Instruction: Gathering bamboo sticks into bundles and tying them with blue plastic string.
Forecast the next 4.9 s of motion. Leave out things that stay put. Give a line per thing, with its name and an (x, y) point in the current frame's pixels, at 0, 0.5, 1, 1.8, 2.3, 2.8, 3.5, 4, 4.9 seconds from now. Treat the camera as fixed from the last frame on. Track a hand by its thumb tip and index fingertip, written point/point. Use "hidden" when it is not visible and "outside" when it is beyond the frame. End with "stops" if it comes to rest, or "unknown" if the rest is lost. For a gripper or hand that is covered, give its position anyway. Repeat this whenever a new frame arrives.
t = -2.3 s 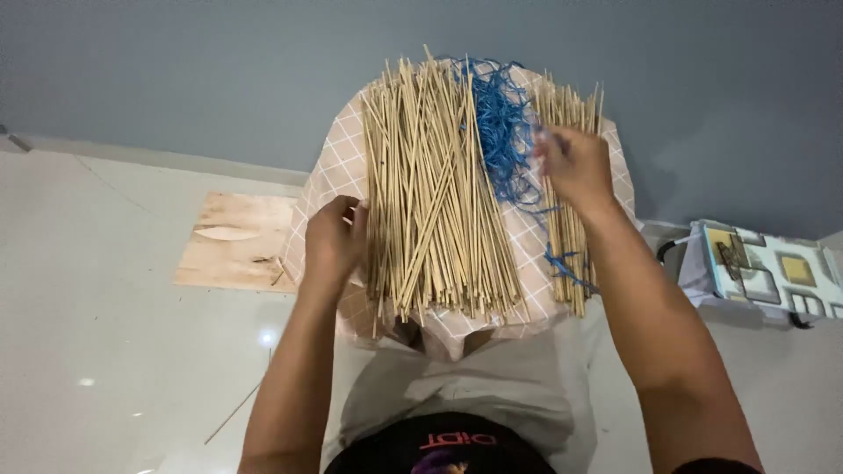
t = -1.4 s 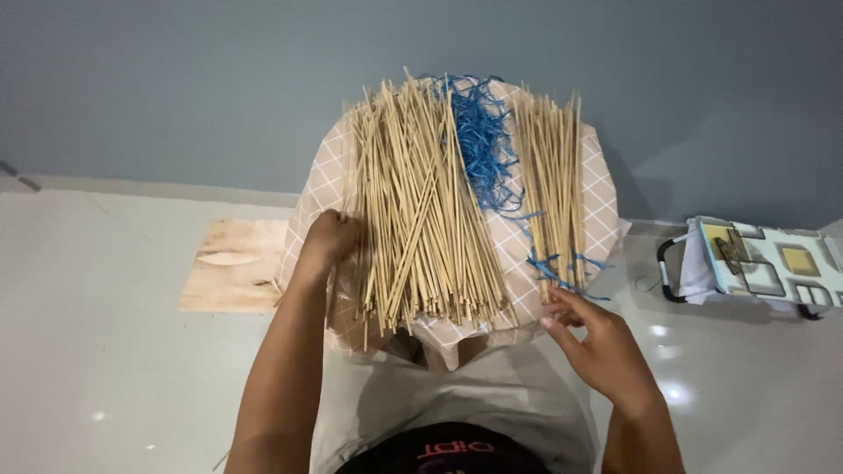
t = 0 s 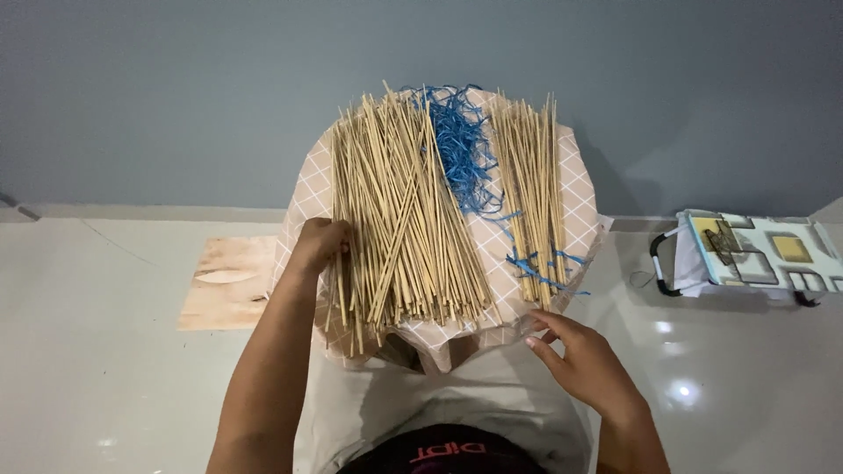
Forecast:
bundle of bamboo sticks: (342, 230) (324, 216) (334, 182) (400, 195) (385, 205) (492, 191) (532, 216) (562, 214) (579, 212)
left hand: (343, 230)/(349, 237) (327, 215)/(334, 220) (339, 205)/(347, 217) (434, 294)/(445, 288) (394, 288)/(410, 281) (448, 312)/(456, 333) (431, 304)/(442, 324) (436, 307)/(450, 309) (459, 319)/(458, 345)
right hand: (532, 346)/(533, 313) (530, 348)/(528, 317) (524, 330)/(518, 309) (448, 316)/(435, 351) (476, 307)/(465, 291) (467, 297)/(461, 300) (491, 290)/(479, 289) (504, 288)/(486, 292) (473, 300)/(470, 298)

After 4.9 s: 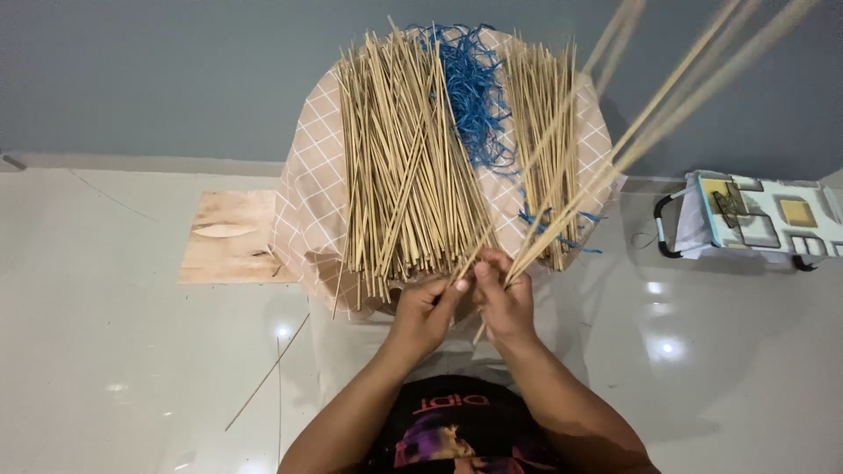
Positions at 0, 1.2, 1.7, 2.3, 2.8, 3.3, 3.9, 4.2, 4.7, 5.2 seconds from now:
bundle of bamboo sticks: (599, 171) (596, 117) (582, 107) (556, 119) (651, 152) (558, 109) (556, 131) (603, 139) (467, 160) (468, 160)
left hand: (465, 281)/(463, 307) (328, 265)/(329, 284) (331, 274)/(336, 287) (350, 253)/(350, 257) (335, 236)/(334, 239) (343, 215)/(343, 218) (407, 269)/(410, 262) (435, 277)/(436, 272) (415, 259)/(415, 252) (421, 266)/(424, 250)
right hand: (480, 262)/(476, 259) (524, 175)/(511, 197) (517, 200)/(504, 213) (469, 236)/(458, 231) (577, 179)/(546, 191) (504, 209)/(487, 225) (456, 245)/(440, 236) (488, 236)/(467, 243) (430, 283)/(438, 312) (443, 292)/(444, 307)

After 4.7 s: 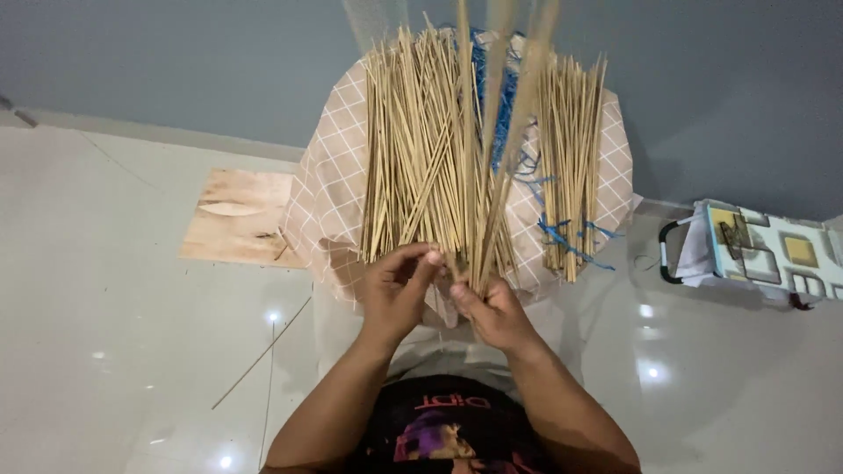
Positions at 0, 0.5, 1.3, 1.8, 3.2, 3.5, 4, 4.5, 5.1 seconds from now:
bundle of bamboo sticks: (501, 165) (498, 165) (595, 134) (595, 127) (616, 130) (624, 127) (591, 141) (464, 158) (282, 176)
left hand: (439, 257)/(439, 251) (442, 265)/(447, 250) (356, 258)/(354, 260) (294, 259)/(294, 263) (381, 259)/(379, 260) (359, 255)/(359, 260) (381, 267)/(381, 267) (463, 284)/(440, 227) (377, 224)/(397, 264)
right hand: (449, 283)/(455, 312) (459, 293)/(457, 308) (537, 216)/(522, 234) (530, 216)/(516, 236) (533, 187)/(537, 171) (549, 190)/(528, 221) (513, 225)/(504, 233) (449, 282)/(462, 301) (438, 318)/(441, 314)

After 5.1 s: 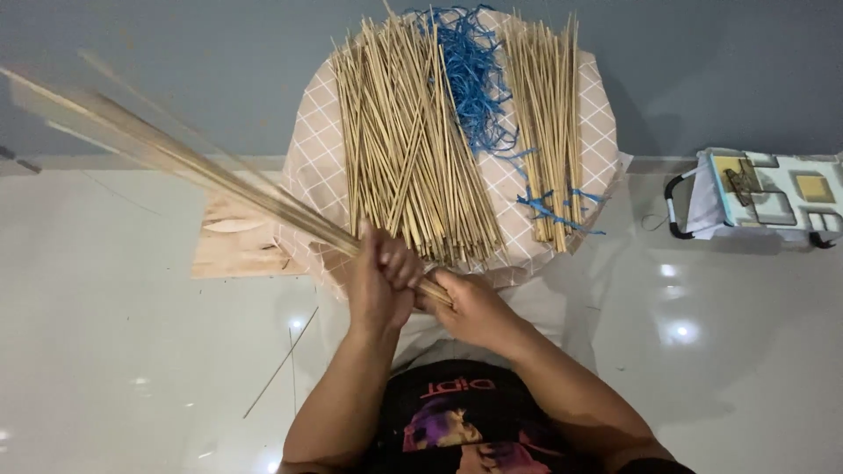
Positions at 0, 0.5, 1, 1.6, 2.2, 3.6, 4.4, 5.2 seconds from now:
bundle of bamboo sticks: (250, 191) (244, 266) (229, 237) (281, 332) (355, 338) (432, 323) (352, 339) (345, 344)
blue plastic string: hidden hidden hidden hidden hidden (522, 280) (480, 309) (432, 301)
left hand: (352, 222)/(378, 259) (327, 244)/(362, 280) (394, 304)/(395, 331) (456, 307)/(436, 276) (406, 303)/(402, 313) (508, 298)/(531, 257) (462, 318)/(480, 288) (425, 303)/(441, 276)
right hand: (428, 305)/(432, 300) (502, 286)/(490, 238) (436, 338)/(460, 369) (449, 311)/(461, 316) (478, 51)/(463, 33) (520, 289)/(516, 299) (505, 323)/(488, 320) (452, 316)/(439, 313)

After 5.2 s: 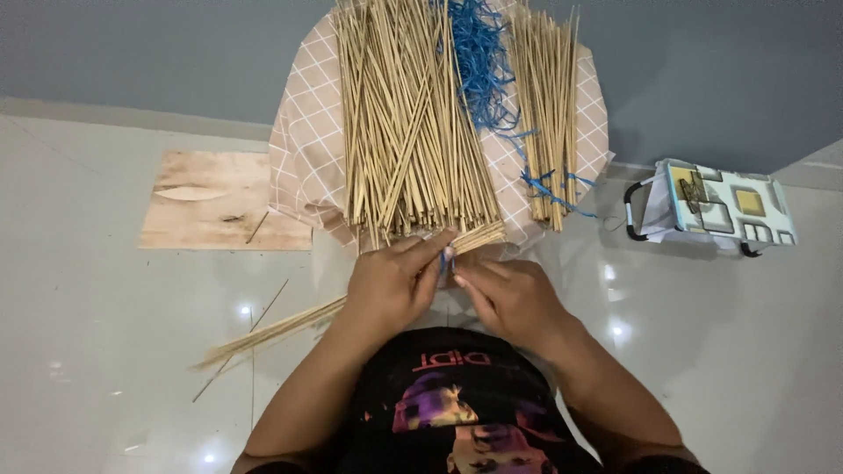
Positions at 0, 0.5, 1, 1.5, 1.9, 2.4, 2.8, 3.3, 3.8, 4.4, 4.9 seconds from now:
bundle of bamboo sticks: (349, 300) (347, 327) (334, 304) (416, 115) (458, 112) (437, 150) (439, 172) (439, 172) (441, 174) stops
blue plastic string: (445, 261) (480, 310) (468, 290) (467, 274) (466, 263) (466, 250) (471, 244) (470, 238) (477, 245) (475, 258) (481, 260)
left hand: (439, 262)/(457, 236) (457, 305)/(480, 280) (454, 306)/(461, 290) (507, 282)/(525, 266) (496, 267)/(503, 223) (460, 241)/(468, 229) (471, 247)/(472, 241) (467, 244)/(471, 238) (462, 256)/(460, 225) (467, 260)/(473, 251) (469, 255)/(476, 242)
right hand: (465, 277)/(450, 274) (487, 275)/(481, 274) (477, 305)/(475, 305) (508, 272)/(496, 277) (506, 249)/(496, 248) (481, 258)/(468, 241) (478, 241)/(489, 227) (471, 245)/(469, 234) (474, 247)/(469, 242) (483, 255)/(471, 246) (476, 251)/(471, 247)

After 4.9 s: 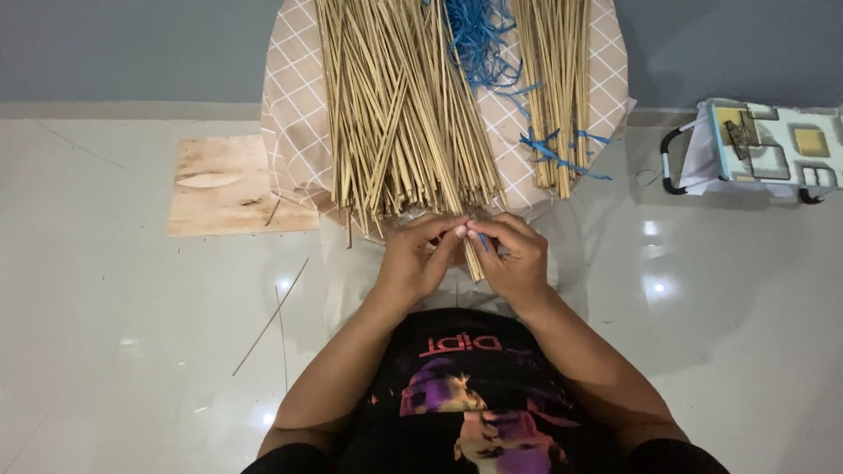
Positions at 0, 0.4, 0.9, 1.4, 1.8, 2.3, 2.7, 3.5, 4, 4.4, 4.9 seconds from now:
bundle of bamboo sticks: (432, 147) (432, 136) (422, 143) (667, 53) (661, 22) (594, 14) outside (574, 71) stops
blue plastic string: (479, 237) (478, 220) (477, 230) (506, 208) (519, 174) (507, 165) (639, 111) (584, 145) stops
small bunch of bamboo sticks: hidden hidden hidden hidden hidden hidden hidden (339, 127) (324, 123) (322, 116) (281, 115)
left hand: (465, 233)/(472, 219) (435, 212)/(442, 213) (473, 202)/(469, 208) (504, 238)/(486, 173) (364, 197)/(360, 183) (346, 197)/(343, 185) (328, 194)/(325, 182) (342, 126)/(340, 137) (332, 117)/(327, 136) (334, 122)/(331, 133) (287, 104)/(300, 109)
right hand: (474, 228)/(467, 224) (502, 220)/(501, 222) (495, 229)/(498, 227) (501, 215)/(489, 192) (514, 172)/(509, 162) (509, 174)/(508, 160) (646, 118)/(658, 80) (612, 139)/(611, 141) (669, 180)/(644, 166) (668, 184)/(642, 172) (675, 193)/(659, 172)

